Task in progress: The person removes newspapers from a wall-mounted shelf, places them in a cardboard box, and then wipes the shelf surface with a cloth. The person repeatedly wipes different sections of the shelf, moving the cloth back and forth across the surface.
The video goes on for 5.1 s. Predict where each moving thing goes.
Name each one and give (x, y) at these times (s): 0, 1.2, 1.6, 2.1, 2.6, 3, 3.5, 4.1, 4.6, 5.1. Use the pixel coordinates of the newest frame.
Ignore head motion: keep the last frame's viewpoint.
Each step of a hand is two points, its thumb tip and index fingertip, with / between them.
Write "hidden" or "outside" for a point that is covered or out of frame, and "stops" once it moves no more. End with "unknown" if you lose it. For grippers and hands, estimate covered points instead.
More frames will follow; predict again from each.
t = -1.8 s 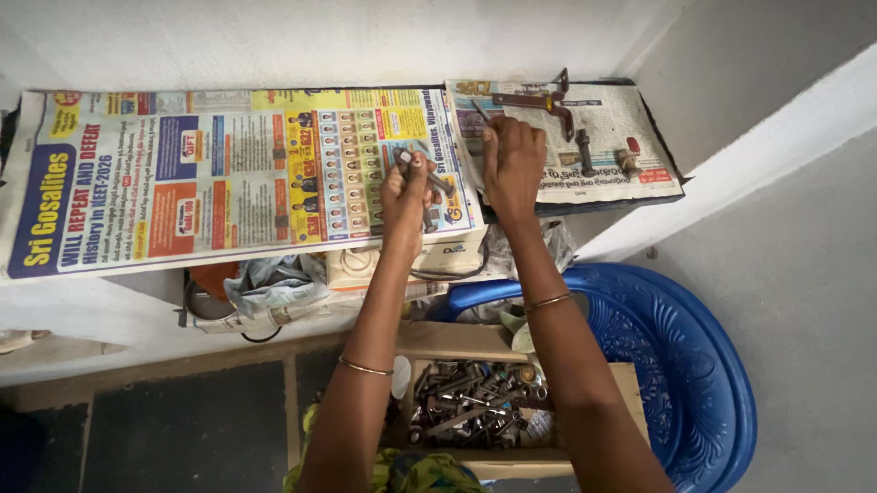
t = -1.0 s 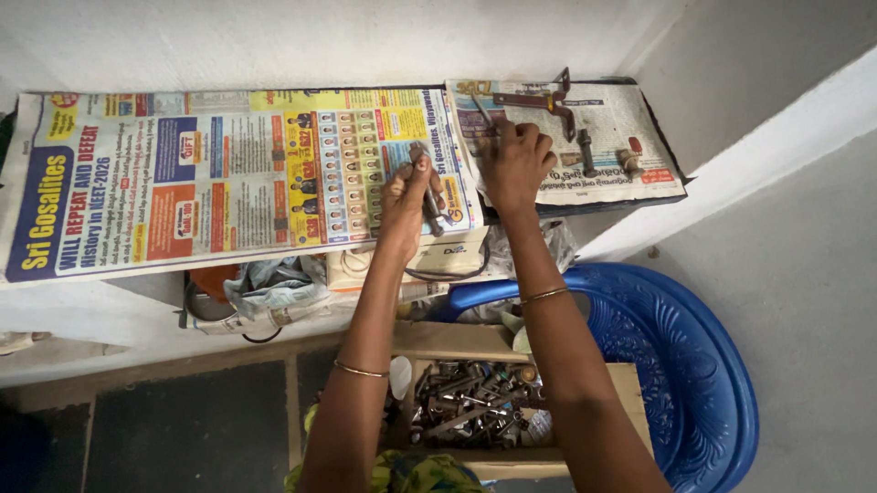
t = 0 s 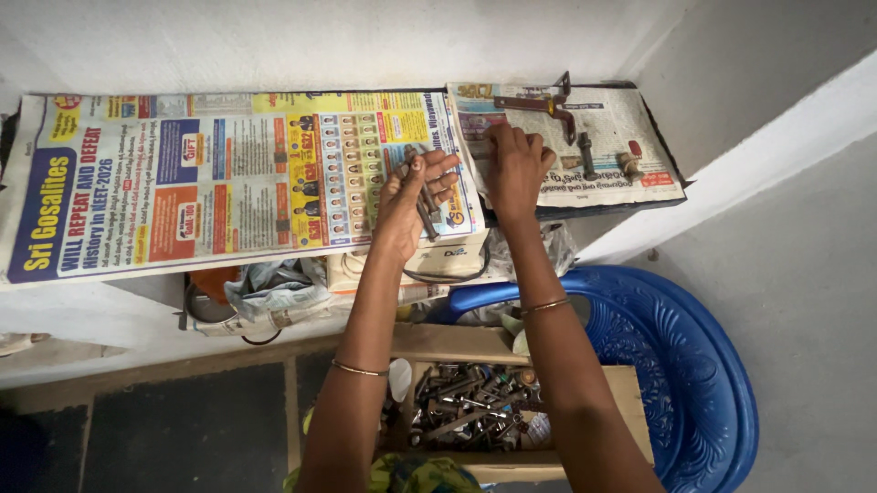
dark hex bolt: (586, 155) (586, 155) (589, 154) (518, 172) (441, 191) (438, 188) (441, 190) (443, 192) hidden hidden
short metal fitting: (629, 166) (629, 166) (629, 166) (629, 166) (629, 166) (626, 163) (624, 160) (465, 160) hidden hidden
left hand: (420, 160)/(439, 157) (430, 159)/(441, 166) (429, 162)/(444, 162) (429, 162)/(445, 163) (430, 163)/(443, 165) (428, 162)/(442, 165) (430, 163)/(444, 164) (430, 163)/(441, 168) (435, 163)/(436, 161) (440, 162)/(439, 169)
right hand: (495, 144)/(492, 136) (525, 147)/(528, 137) (584, 168)/(601, 173) (501, 185)/(497, 195) (476, 189)/(480, 197) (595, 177)/(608, 166) (623, 166)/(635, 159) (470, 168)/(481, 152) (439, 185)/(446, 181) (530, 160)/(534, 140)

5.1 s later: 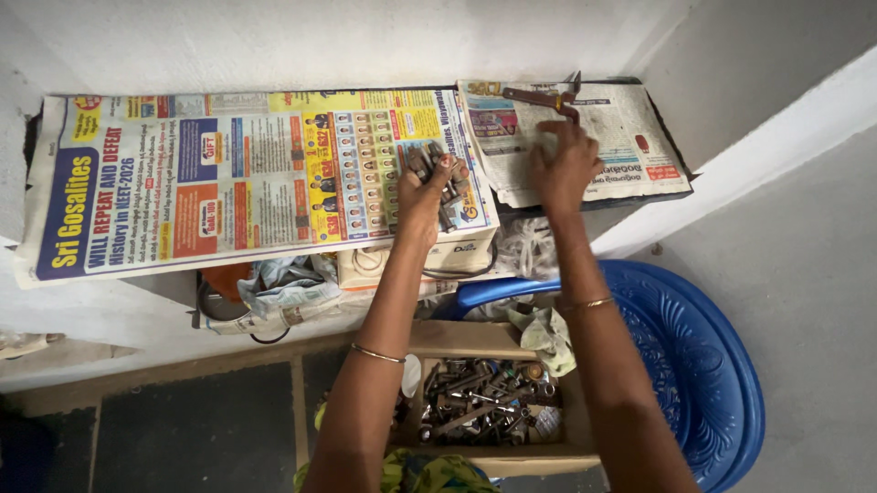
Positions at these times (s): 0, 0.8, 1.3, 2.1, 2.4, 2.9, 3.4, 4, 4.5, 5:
bunch of metal bolts: (438, 179) (439, 178) (442, 177) (440, 175) (439, 174) (441, 174) (438, 175) (434, 170) (454, 232) (467, 320)
brown T-shaped metal bracket: (551, 100) (552, 114) (549, 128) (550, 123) (546, 131) (541, 133) (556, 158) (563, 243) (547, 280) (536, 331)
left hand: (451, 154)/(450, 161) (452, 155)/(450, 162) (453, 156)/(453, 165) (452, 156)/(451, 159) (452, 154)/(449, 160) (450, 156)/(454, 159) (448, 157)/(448, 158) (444, 157)/(445, 159) (458, 216)/(461, 209) (473, 308)/(478, 292)
right hand: (539, 151)/(544, 130) (566, 142)/(576, 140) (569, 131)/(568, 140) (540, 156)/(542, 134) (547, 157)/(541, 152) (541, 162)/(533, 154) (586, 154)/(574, 157) (608, 243)/(602, 239) (589, 279)/(584, 276) (582, 321)/(575, 322)

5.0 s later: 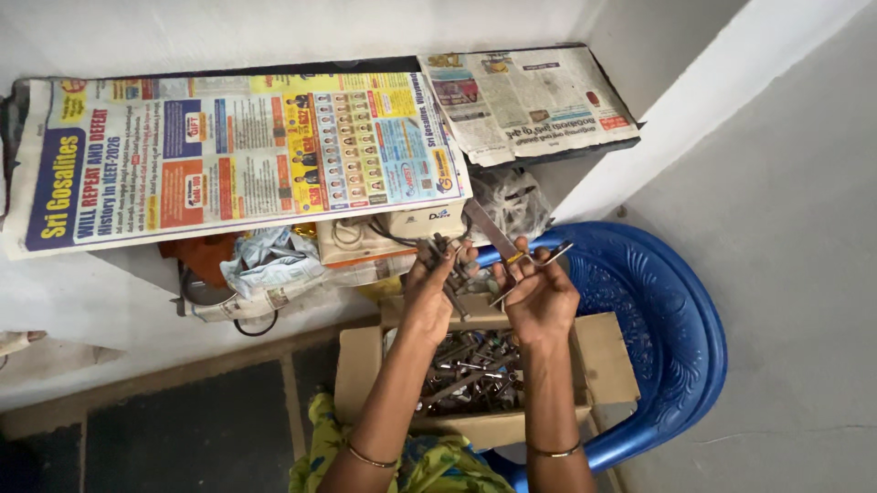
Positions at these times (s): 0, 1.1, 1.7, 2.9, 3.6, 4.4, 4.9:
bunch of metal bolts: (447, 267) (523, 319) (533, 330) (513, 349) (482, 349) (474, 352) (485, 360)
brown T-shaped metal bracket: (507, 251) (552, 308) (564, 329) (538, 358) (503, 369) hidden hidden
left hand: (451, 253)/(454, 241) (527, 308)/(527, 299) (533, 320)/(533, 312) (510, 331)/(516, 329) (476, 328)/(483, 325) (470, 331)/(478, 330) (484, 339)/(495, 340)
right hand: (550, 257)/(543, 257) (610, 313)/(587, 310) (601, 331)/(593, 329) (559, 338)/(551, 329) (515, 341)/(511, 345) (522, 348)/(512, 348) (525, 336)/(504, 325)

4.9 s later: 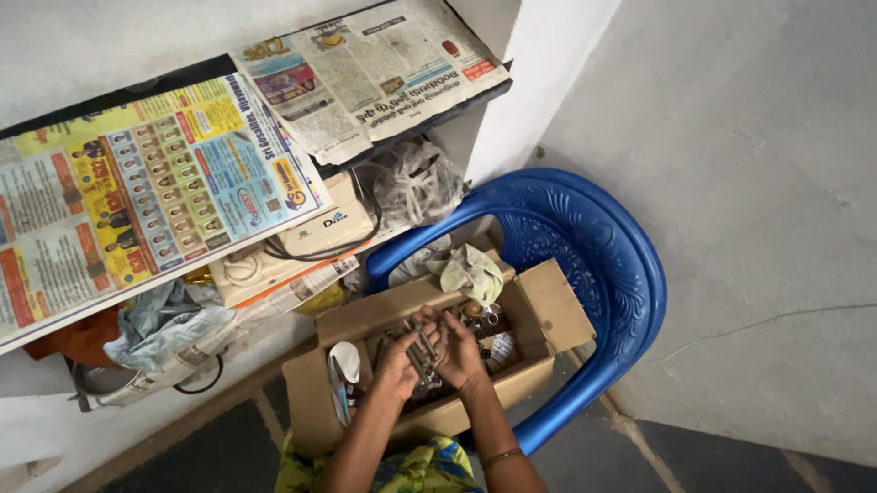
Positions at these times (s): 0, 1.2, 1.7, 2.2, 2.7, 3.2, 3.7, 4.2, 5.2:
bunch of metal bolts: (422, 351) (409, 353) (426, 357) (449, 359) (449, 349) (450, 343) (448, 352) (441, 362) hidden
left hand: (414, 331)/(428, 327) (397, 339)/(405, 331) (418, 336)/(429, 333) (443, 337)/(452, 332) (432, 326)/(452, 324) (425, 325)/(446, 322) (429, 328)/(450, 326) (424, 340)/(439, 342) (421, 329)/(439, 330)
right hand: (449, 317)/(427, 312) (455, 320)/(441, 327) (472, 328)/(448, 324) (482, 329)/(462, 326) (479, 330)/(458, 326) (483, 332)/(461, 329) (487, 329)/(469, 321) (466, 345)/(452, 337) (473, 341)/(459, 332)

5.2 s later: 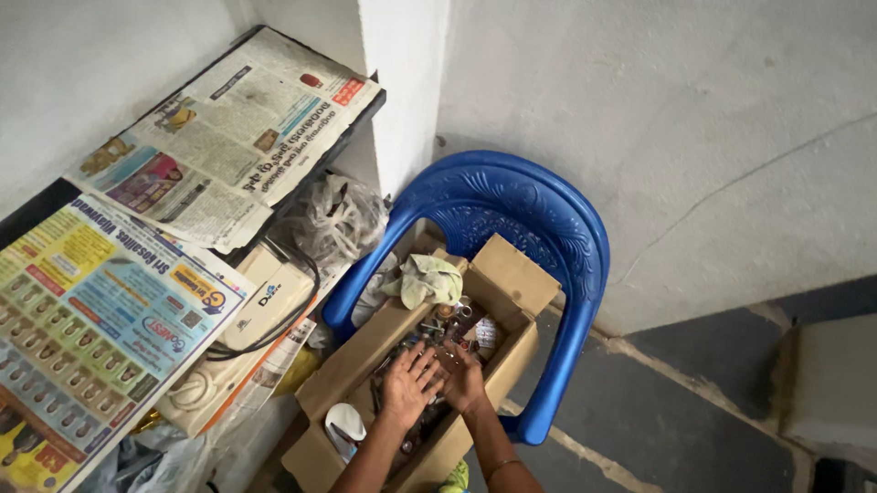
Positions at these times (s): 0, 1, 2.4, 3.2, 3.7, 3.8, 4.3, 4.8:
pale green cloth: (430, 281) (420, 280) (349, 366) outside outside outside outside hidden
left hand: (403, 352)/(422, 343) (362, 355)/(378, 336) (332, 380)/(317, 350) outside outside outside outside outside
right hand: (458, 342)/(442, 338) (426, 291)/(422, 285) (354, 366)/(352, 334) outside outside outside outside outside

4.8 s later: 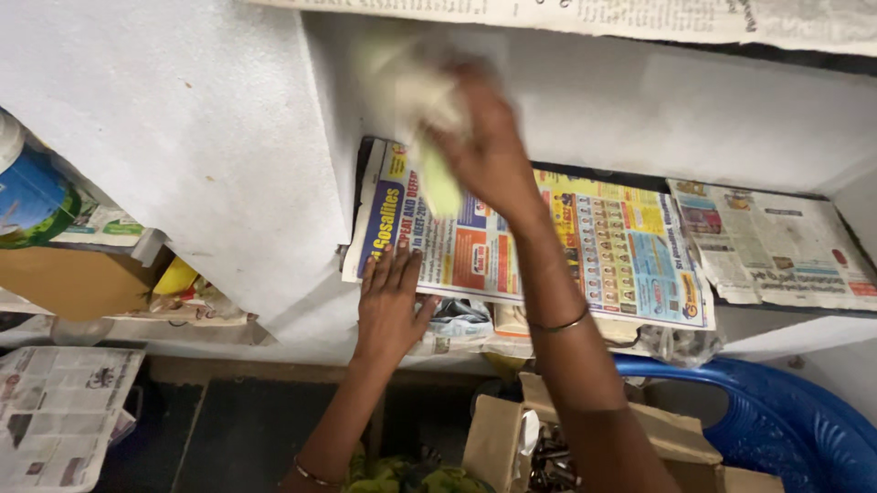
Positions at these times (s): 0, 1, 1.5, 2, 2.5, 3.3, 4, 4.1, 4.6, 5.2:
pale green cloth: (422, 116) (452, 223) (662, 237) (582, 210) (557, 222) (531, 232) (492, 311) (473, 330) (436, 353) (528, 387)
large colorful newspaper: (529, 240) (529, 240) (529, 240) (531, 237) (533, 258) (533, 254) (524, 297) (518, 303) (480, 334) (455, 370)
left hand: (435, 299)/(415, 253) (423, 296)/(417, 256) (431, 300)/(417, 258) (422, 293)/(427, 278) (440, 289)/(441, 262) (442, 187)/(440, 179) (462, 250)/(464, 246) (460, 261)/(461, 257) (392, 318)/(394, 313) (386, 364)/(389, 356)
right hand: (420, 121)/(434, 77) (455, 241)/(450, 200) (667, 235)/(686, 211) (590, 222)/(589, 191) (569, 233)/(563, 200) (540, 255)/(531, 219) (507, 331)/(502, 285) (490, 361)/(475, 319) (457, 389)/(443, 373) (521, 388)/(545, 377)

